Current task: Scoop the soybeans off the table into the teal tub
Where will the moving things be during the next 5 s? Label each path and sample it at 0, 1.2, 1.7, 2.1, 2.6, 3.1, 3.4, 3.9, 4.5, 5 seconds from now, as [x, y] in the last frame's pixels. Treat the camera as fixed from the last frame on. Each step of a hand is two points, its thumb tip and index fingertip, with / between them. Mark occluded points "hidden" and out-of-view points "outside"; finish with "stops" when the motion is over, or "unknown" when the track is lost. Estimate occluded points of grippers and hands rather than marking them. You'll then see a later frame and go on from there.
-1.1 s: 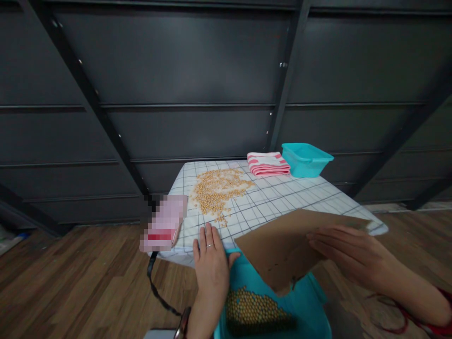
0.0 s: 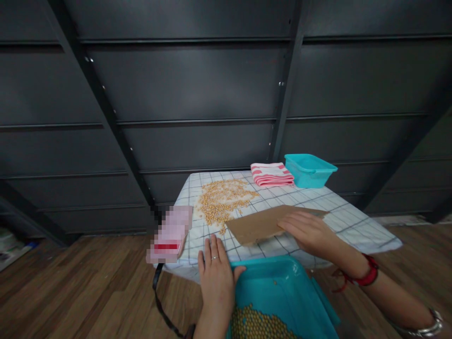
brown cardboard sheet: [270, 223] [248, 197] [270, 239] [268, 240] [255, 227] [242, 207] [243, 208] [241, 205] [256, 211] [245, 203]
left hand: [235, 261]/[219, 239] [235, 262]/[220, 239] [230, 263]/[216, 240] [231, 263]/[209, 242] stops
right hand: [295, 227]/[278, 227] [273, 197]/[260, 196] [297, 240]/[282, 246] [284, 244]/[276, 249] [271, 234]/[259, 234] [258, 210]/[249, 212] [262, 210]/[252, 211] [255, 209]/[247, 210] [271, 214]/[261, 216] [257, 208]/[249, 209]

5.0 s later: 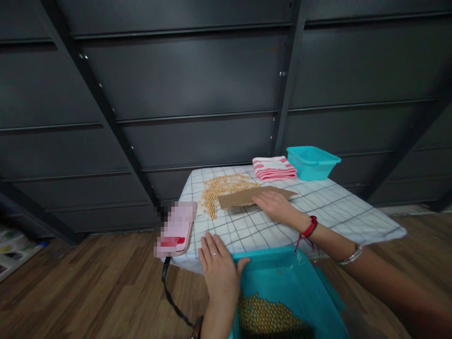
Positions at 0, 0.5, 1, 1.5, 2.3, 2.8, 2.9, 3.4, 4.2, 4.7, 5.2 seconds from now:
brown cardboard sheet: [249, 197] [258, 199] [256, 187] [261, 190] [266, 196] [264, 197] [265, 199] [269, 203] [275, 208] [275, 208] [279, 210]
right hand: [260, 202]/[253, 202] [274, 203]/[263, 203] [276, 189]/[263, 187] [280, 191]/[268, 189] [286, 198]/[273, 197] [283, 199]/[271, 198] [287, 201]/[273, 200] [290, 204]/[276, 202] [298, 209]/[283, 210] [300, 210]/[284, 210] [304, 212]/[289, 213]

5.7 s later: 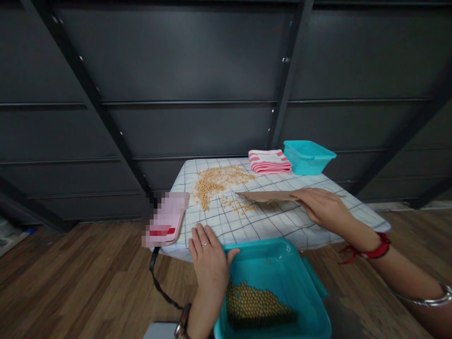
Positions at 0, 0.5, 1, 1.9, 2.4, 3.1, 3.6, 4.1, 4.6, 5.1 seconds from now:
brown cardboard sheet: [279, 196] [283, 210] [276, 213] [275, 203] [276, 207] [287, 232] [300, 256] [297, 229] [250, 189] [248, 192]
right hand: [306, 200]/[291, 198] [314, 212]/[296, 211] [306, 212]/[289, 213] [306, 203]/[290, 203] [306, 207]/[287, 208] [316, 227]/[301, 231] [329, 254]/[318, 253] [324, 229]/[310, 229] [270, 190]/[256, 188] [267, 193]/[254, 192]

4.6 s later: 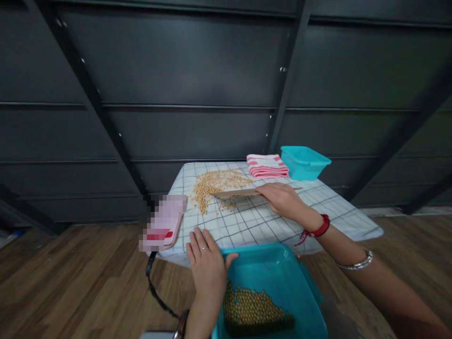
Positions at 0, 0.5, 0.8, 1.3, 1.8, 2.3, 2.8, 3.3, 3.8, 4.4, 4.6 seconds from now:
brown cardboard sheet: [249, 193] [246, 196] [247, 197] [248, 202] [247, 204] [263, 206] [265, 214] [273, 210] [277, 223] [277, 213] [276, 221]
right hand: [268, 195]/[254, 193] [265, 197]/[252, 196] [266, 197]/[254, 197] [269, 200]/[256, 202] [270, 200]/[257, 203] [290, 203]/[275, 204] [291, 210]/[276, 212] [302, 207]/[287, 208] [311, 219]/[291, 222] [308, 211]/[292, 212] [309, 218]/[291, 220]

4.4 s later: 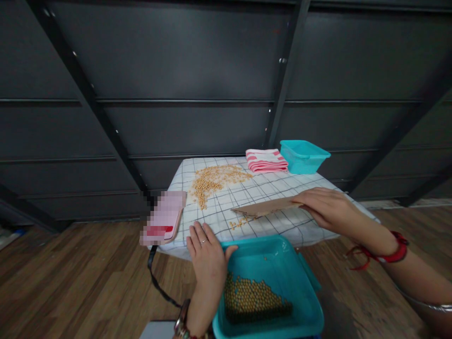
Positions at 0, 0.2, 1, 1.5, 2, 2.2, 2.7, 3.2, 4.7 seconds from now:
brown cardboard sheet: [275, 205] [274, 213] [275, 224] [285, 239] [293, 251] [294, 241] [268, 190] [234, 175] [259, 198]
right hand: [306, 203]/[290, 204] [307, 209]/[289, 212] [307, 217]/[292, 222] [314, 235]/[303, 236] [329, 246]/[312, 247] [326, 238]/[312, 237] [291, 189]/[282, 188] [253, 175]/[241, 174] [280, 202]/[266, 202]

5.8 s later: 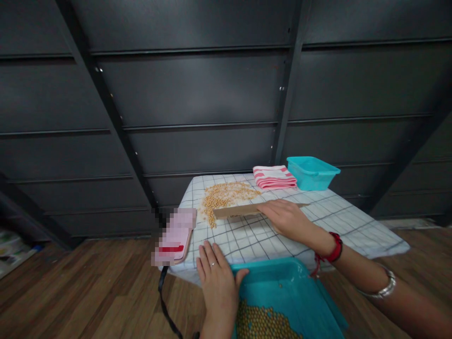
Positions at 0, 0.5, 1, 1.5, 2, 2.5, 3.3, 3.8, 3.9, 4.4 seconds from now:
brown cardboard sheet: [253, 209] [236, 205] [234, 211] [260, 205] [250, 232] [243, 221] [241, 220] [250, 209] [254, 212] [249, 205]
right hand: [269, 213]/[255, 212] [248, 206]/[242, 209] [254, 213]/[241, 214] [272, 209]/[261, 209] [261, 239]/[250, 235] [249, 227]/[241, 224] [244, 228]/[236, 225] [256, 214]/[250, 214] [262, 217]/[254, 216] [258, 210]/[252, 210]

